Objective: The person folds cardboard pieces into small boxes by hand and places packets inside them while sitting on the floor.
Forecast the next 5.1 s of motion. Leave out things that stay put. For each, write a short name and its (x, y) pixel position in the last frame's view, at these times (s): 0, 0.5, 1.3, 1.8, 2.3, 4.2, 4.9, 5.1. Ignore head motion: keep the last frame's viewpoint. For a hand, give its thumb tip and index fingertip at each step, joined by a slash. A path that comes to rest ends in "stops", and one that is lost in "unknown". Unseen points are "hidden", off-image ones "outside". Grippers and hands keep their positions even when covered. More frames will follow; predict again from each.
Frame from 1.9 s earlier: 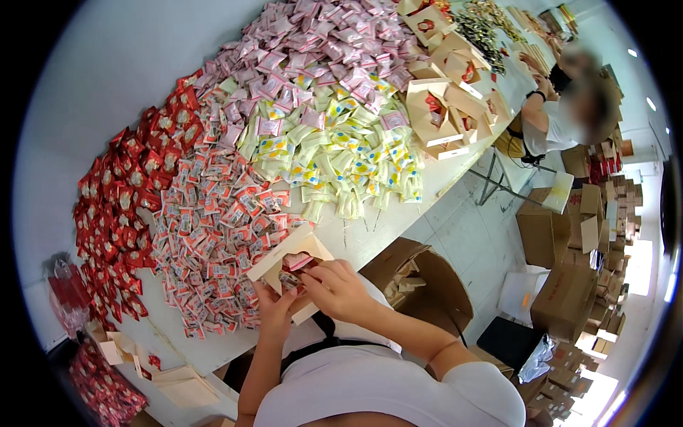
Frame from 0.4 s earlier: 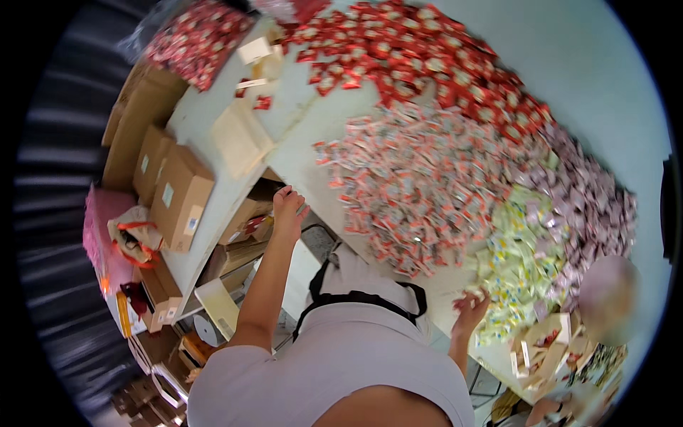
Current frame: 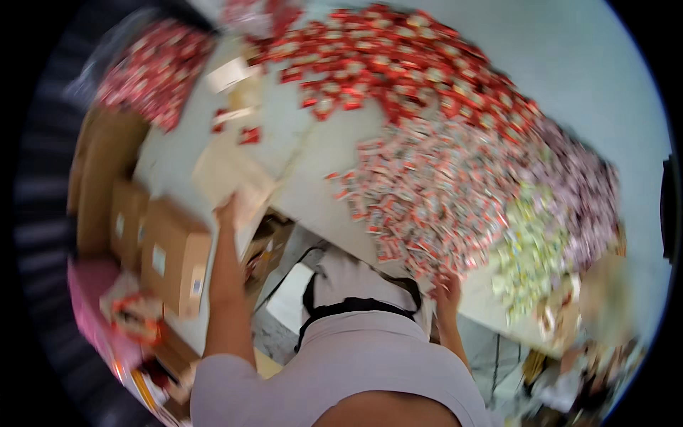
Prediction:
small yellow packet: hidden hidden (525, 242) (424, 236) (305, 145) (294, 129) stops
beige cardboard box blank: (233, 179) (232, 175) (239, 176) (245, 169) (240, 172) (353, 168) (457, 271) (490, 314)
left hand: (242, 190)/(221, 203) (240, 180)/(228, 195) (253, 199)/(235, 193) (244, 204)/(217, 221) (248, 206)/(238, 217) (352, 246)/(358, 236) (396, 311)/(411, 300) (426, 344)/(441, 334)
right hand: (439, 284)/(444, 274) (410, 287)/(415, 282) (517, 244)/(522, 245) (421, 244)/(421, 238) (315, 158)/(320, 150) (386, 232)/(446, 219) (415, 320)/(422, 308) (434, 351)/(443, 343)

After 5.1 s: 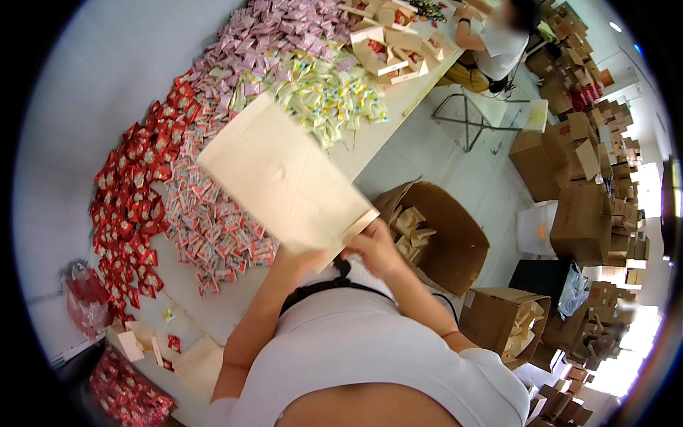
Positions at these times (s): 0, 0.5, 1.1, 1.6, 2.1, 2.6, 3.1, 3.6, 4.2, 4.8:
beige cardboard box blank: (286, 181) (349, 183) (328, 187) (323, 237) (303, 192) (347, 208) (361, 204) (363, 211) (374, 226) (364, 258)
left hand: (324, 251)/(324, 229) (363, 234)/(369, 219) (358, 250)/(360, 231) (250, 231)/(287, 221) (254, 226)/(278, 212) (334, 263)/(341, 258) (340, 270)/(343, 264) (363, 267)/(365, 260) (373, 271)/(377, 260) (360, 272)/(357, 257)
right hand: (345, 238)/(338, 225) (391, 235)/(391, 237) (390, 211)/(386, 213) (380, 208)/(380, 211) (407, 211)/(409, 200) (358, 276)/(363, 272) (359, 274)/(363, 263) (370, 269)/(367, 261) (377, 276)/(375, 272) (383, 285)/(396, 264)

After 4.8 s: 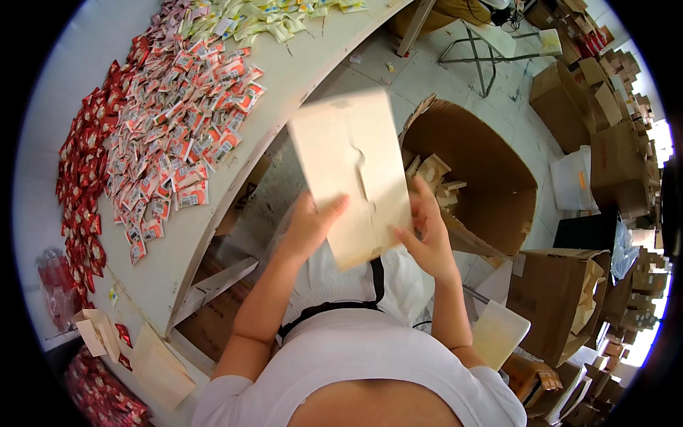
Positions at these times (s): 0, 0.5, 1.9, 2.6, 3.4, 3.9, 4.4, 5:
beige cardboard box blank: (352, 176) (361, 205) (351, 197) (328, 221) (334, 244) (342, 267) (344, 263) (347, 252)
left hand: (347, 201)/(343, 181) (360, 214)/(370, 204) (331, 194)/(335, 185) (298, 183)/(338, 176) (286, 207)/(330, 210) (318, 231)/(343, 231) (311, 231)/(348, 231) (320, 225)/(344, 222)
right hand: (395, 225)/(413, 184) (364, 217)/(399, 162) (349, 220)/(359, 217) (324, 258)/(322, 233) (322, 281)/(320, 242) (329, 300)/(334, 285) (331, 307)/(320, 298) (334, 294)/(324, 284)

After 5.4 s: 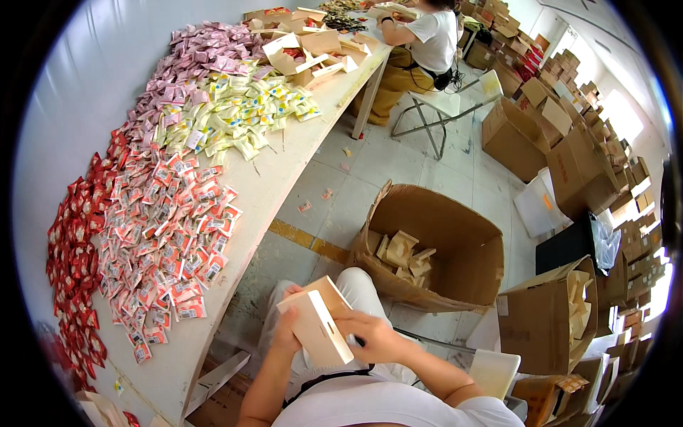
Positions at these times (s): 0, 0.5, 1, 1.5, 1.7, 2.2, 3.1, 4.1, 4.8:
beige cardboard box blank: (318, 320) (326, 291) (341, 277) (340, 272) (342, 286) (347, 305) (344, 319) (339, 310) (309, 259)
left hand: (293, 307)/(300, 291) (323, 311)/(298, 283) (337, 301)/(306, 272) (301, 281)/(294, 251) (316, 285)/(297, 256) (322, 297)/(322, 272) (318, 302)/(318, 288) (310, 290)/(317, 300) (264, 246)/(279, 252)
right hand: (348, 345)/(337, 328) (351, 312)/(350, 305) (361, 288)/(363, 278) (379, 279)/(374, 256) (384, 273)/(364, 267) (383, 281)/(359, 283) (385, 307)/(356, 296) (372, 285)/(357, 298) (322, 281)/(340, 233)

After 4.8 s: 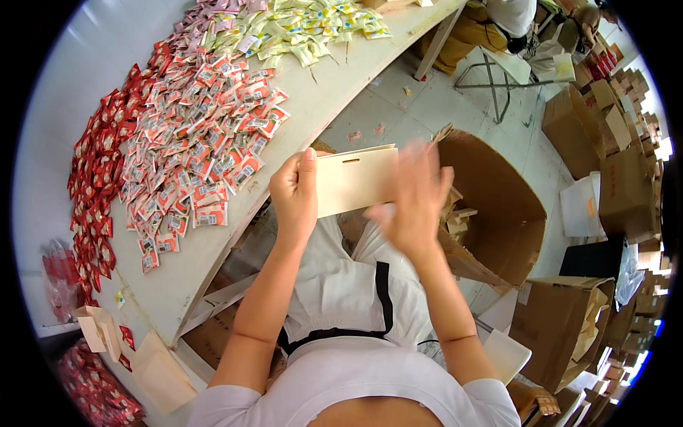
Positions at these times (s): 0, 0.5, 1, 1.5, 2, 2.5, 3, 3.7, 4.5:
beige cardboard box blank: (354, 180) (362, 242) (444, 184) hidden hidden hidden hidden hidden hidden
stack of flat beige cardboard blanks: (161, 373) (161, 373) (161, 373) (161, 385) (164, 366) (159, 368) (168, 364) (158, 289) (160, 296)
beige cardboard box blank: hidden hidden hidden hidden hidden hidden hidden (174, 364) (148, 383)
left hand: (308, 151)/(324, 163) (343, 222)/(346, 213) (283, 254)/(276, 235) (194, 383)/(182, 393) (172, 389)/(172, 413) (175, 369)/(163, 388) (188, 381)/(176, 385) (181, 292)/(156, 300) (183, 407)/(174, 402)
right hand: (365, 204)/(398, 152) (391, 233)/(388, 232) (421, 246)/(430, 229) (359, 244)/(356, 238) (353, 253)/(350, 248) (154, 348)/(136, 319) (191, 372)/(174, 348) (176, 271)/(169, 250) (221, 339)/(201, 324)

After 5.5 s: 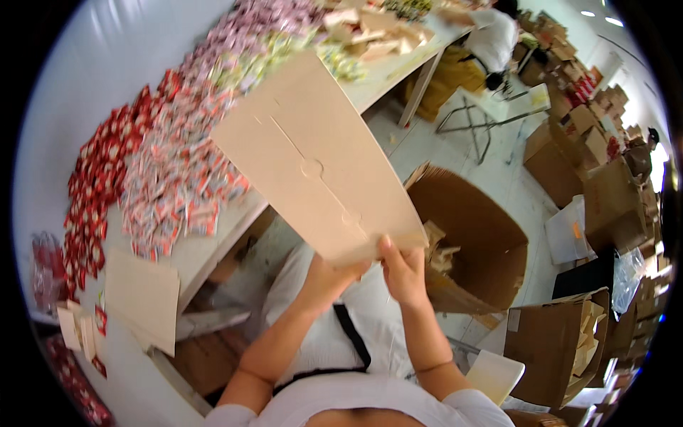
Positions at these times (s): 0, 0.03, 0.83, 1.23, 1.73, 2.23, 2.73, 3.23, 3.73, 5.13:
beige cardboard box blank: (318, 165) (310, 164) (292, 181) (321, 205) (315, 242) (372, 226) (338, 193) (353, 191) (318, 210) (318, 225)
left hand: (366, 261)/(363, 244) (361, 261)/(358, 244) (338, 264)/(334, 244) (338, 266)/(342, 257) (371, 295)/(370, 283) (277, 284)/(307, 272) (295, 264)/(306, 261) (304, 269)/(312, 252) (312, 269)/(314, 266) (325, 285)/(329, 281)
right hand: (387, 238)/(375, 243) (383, 238)/(370, 243) (358, 253)/(357, 239) (367, 268)/(367, 266) (405, 241)/(382, 238) (456, 214)/(439, 210) (418, 266)/(436, 223) (334, 284)/(342, 277) (337, 269)/(356, 250) (347, 285)/(344, 267)

